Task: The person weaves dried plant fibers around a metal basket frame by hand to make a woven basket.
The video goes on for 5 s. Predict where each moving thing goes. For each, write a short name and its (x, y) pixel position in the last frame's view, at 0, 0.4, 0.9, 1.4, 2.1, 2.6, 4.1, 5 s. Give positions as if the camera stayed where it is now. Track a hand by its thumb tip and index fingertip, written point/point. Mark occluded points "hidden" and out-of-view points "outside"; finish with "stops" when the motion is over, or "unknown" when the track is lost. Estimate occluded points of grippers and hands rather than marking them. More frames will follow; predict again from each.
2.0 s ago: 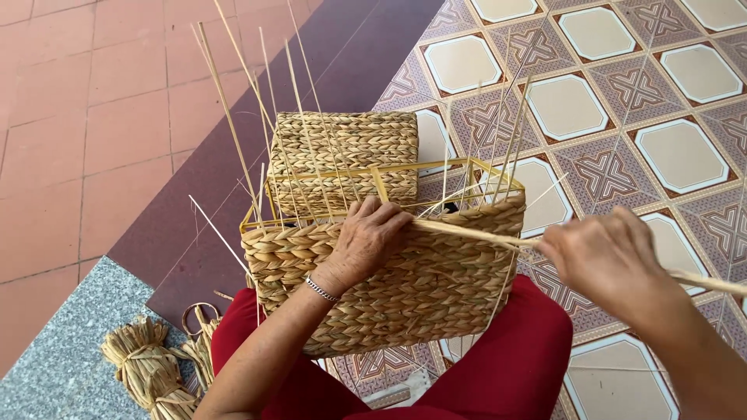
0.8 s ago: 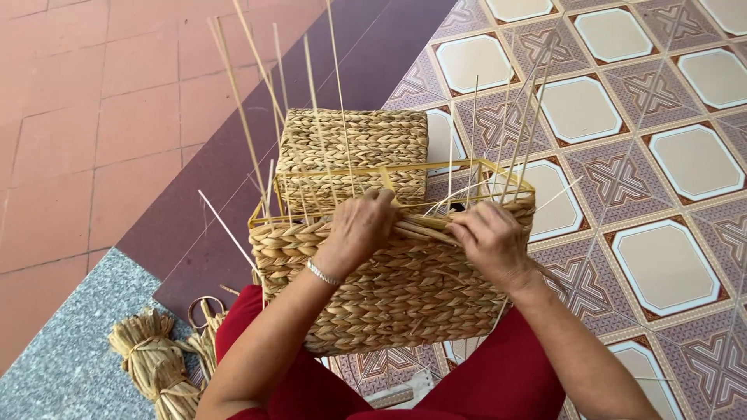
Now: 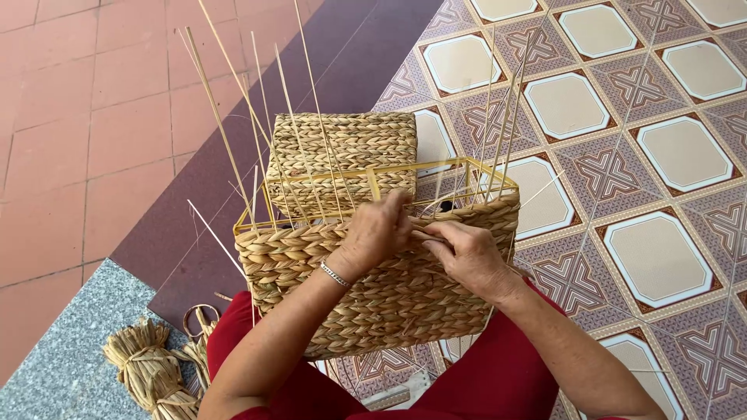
partly woven basket on yellow metal frame: (378, 275) (374, 277) (377, 276) (379, 275) (377, 271) (373, 274) (413, 246) (403, 278)
dried plant fiber strand: (430, 236) (419, 233) (446, 260) (436, 252) (415, 233) (426, 233) (478, 211) (487, 249)
dried plant fiber strand: hidden hidden hidden hidden hidden hidden (211, 376) (684, 264)
left hand: (400, 211)/(405, 198) (395, 199)/(392, 203) (411, 236)/(406, 216) (389, 221)/(393, 203) (399, 209)/(394, 202) (388, 208)/(396, 175) (209, 364)/(214, 366) (414, 238)/(410, 216)
right hand: (424, 245)/(425, 229) (430, 241)/(434, 233) (432, 212)/(442, 215) (415, 217)/(432, 215) (425, 242)/(441, 241) (442, 225)/(445, 212) (488, 205)/(492, 202) outside/(744, 148)

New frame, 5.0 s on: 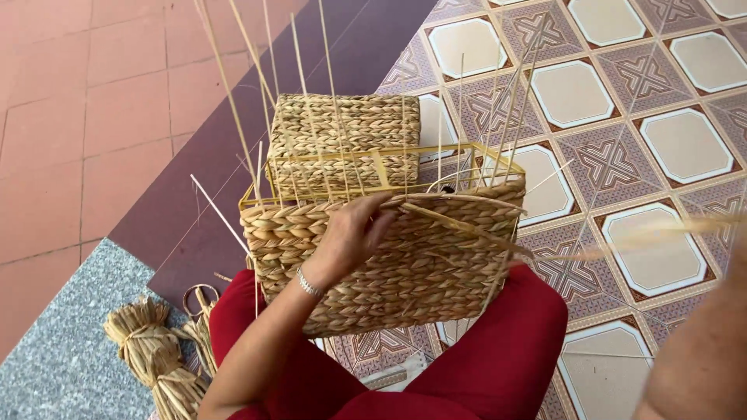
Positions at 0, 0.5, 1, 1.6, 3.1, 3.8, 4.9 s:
dried plant fiber strand: (465, 228) (425, 220) hidden hidden hidden hidden hidden
dried plant fiber strand: (654, 237) (477, 208) (517, 215) (515, 213) (568, 160) (565, 194) (499, 200)
left hand: (394, 217)/(390, 196) (392, 212)/(392, 208) (407, 207)/(406, 199) (420, 194)/(421, 192) (398, 200)/(404, 189) (402, 208)/(405, 198) (413, 186)/(397, 154)
right hand: (732, 116)/(710, 119) (429, 203)/(432, 199) (416, 207)/(425, 201) (456, 214)/(457, 205) (521, 152)/(590, 77) (561, 179)/(602, 164) (521, 191)/(520, 192)

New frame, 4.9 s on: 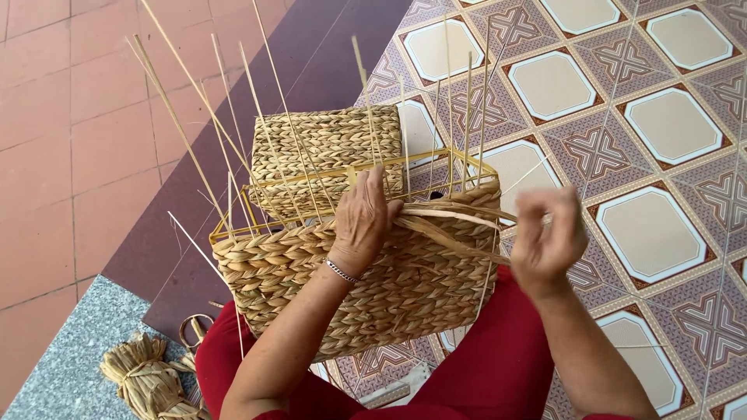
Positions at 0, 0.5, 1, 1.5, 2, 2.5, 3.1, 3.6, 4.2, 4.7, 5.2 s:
dried plant fiber strand: (484, 212) (562, 255) (576, 206) (521, 198) (507, 210) (513, 214) (501, 195) (473, 214) (583, 190) (551, 182) (543, 189)
left hand: (398, 200)/(378, 171) (404, 208)/(413, 199) (418, 226)/(406, 218) (395, 222)/(398, 215) (402, 191)/(409, 181) (422, 224)/(431, 197) (408, 223)/(409, 210) (403, 191)/(397, 155) (427, 207)/(439, 187) (453, 209)/(428, 208) (429, 202)/(427, 185)
right hand: (505, 204)/(505, 204) (450, 234)/(456, 221) (455, 209)/(460, 214) (422, 212)/(437, 207) (439, 231)/(447, 211) (437, 215)/(433, 203) (437, 202)/(441, 195) (441, 218)/(447, 202) (484, 188)/(486, 179) (492, 189)/(489, 195) (508, 190)/(498, 191)

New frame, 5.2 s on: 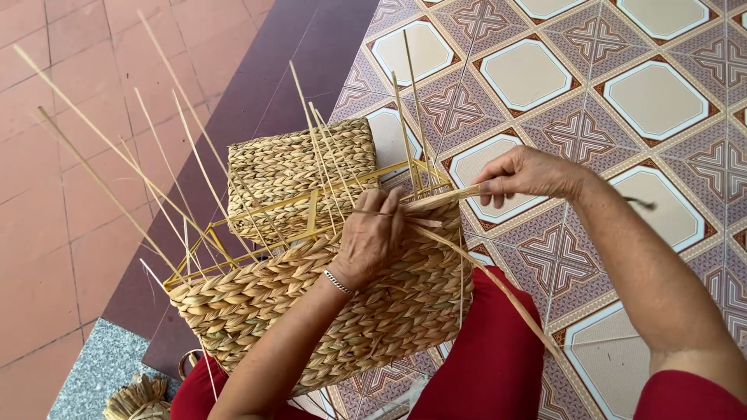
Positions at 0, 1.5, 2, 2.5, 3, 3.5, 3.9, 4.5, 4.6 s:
partly woven basket on yellow metal frame: (327, 301) (321, 297) (322, 297) (317, 301) (344, 286) (350, 284) (361, 266) (376, 275) (377, 275)
dried plant fiber strand: (514, 184) (520, 198) (503, 182) (444, 206) (455, 217) (466, 238) (473, 232) (489, 247) (489, 246)
left hand: (400, 211)/(396, 194) (422, 217)/(412, 207) (395, 229)/(408, 201) (405, 194)/(396, 186) (193, 279)/(168, 279) (196, 271)/(225, 272) (178, 287)/(176, 280) (220, 396)/(230, 404) (216, 394)/(227, 400)
right hand: (480, 188)/(471, 190) (430, 194)/(433, 194) (430, 195)/(431, 201) (429, 204)/(449, 202) (455, 193)/(467, 199) (474, 209)/(487, 218) (471, 203)/(489, 207) (483, 214)/(499, 216) (484, 214)/(500, 217)

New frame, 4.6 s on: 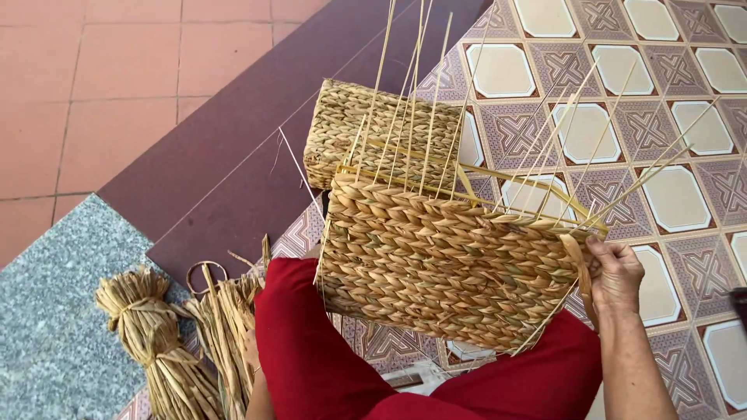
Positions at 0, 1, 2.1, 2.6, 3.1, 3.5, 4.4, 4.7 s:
dried plant fiber strand: (580, 271) (650, 260) (655, 263) (663, 265) outside (713, 241) (656, 246) (646, 240)
dried plant fiber strand: hidden (506, 275) (529, 274) (608, 284) (630, 234) (643, 249) (604, 254) (611, 277)
left hand: (241, 316)/(249, 326) (487, 282)/(493, 280) (562, 235)/(568, 232) (554, 201)/(573, 173) (578, 220)/(585, 208) (585, 226)/(576, 212) (561, 207)/(560, 205) (571, 213)/(567, 214)
right hand: (592, 241)/(606, 249) (596, 260)/(583, 237) (557, 225)/(573, 223) (630, 241)/(642, 242) (656, 222)/(659, 220) (635, 224)/(626, 229) (610, 247)/(621, 242) (604, 290)/(592, 273)

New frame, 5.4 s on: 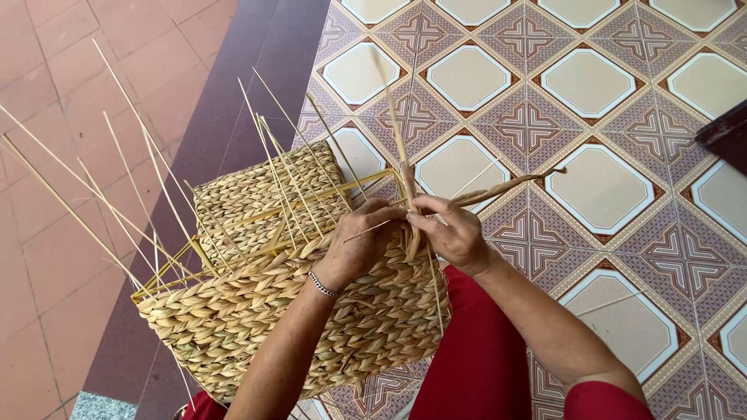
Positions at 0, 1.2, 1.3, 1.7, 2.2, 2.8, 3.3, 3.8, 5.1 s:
dried plant fiber strand: (399, 146) (455, 130) (463, 128) (429, 210) (406, 221) (421, 190) (448, 195) (518, 113) (315, 241)
left hand: (400, 224)/(406, 213) (388, 232)/(402, 208) (385, 231)/(402, 210) (387, 230)/(396, 215) (390, 230)/(386, 204) (394, 219)/(387, 209) (392, 212)/(387, 202) (390, 207)/(368, 186) (374, 210)/(382, 205)
right hand: (412, 216)/(411, 214) (429, 219)/(432, 214) (430, 212)/(430, 208) (412, 208)/(401, 209) (411, 203)/(404, 210) (449, 166)/(442, 168) (471, 173)/(464, 170) (546, 82)/(527, 83) (411, 191)/(418, 190)

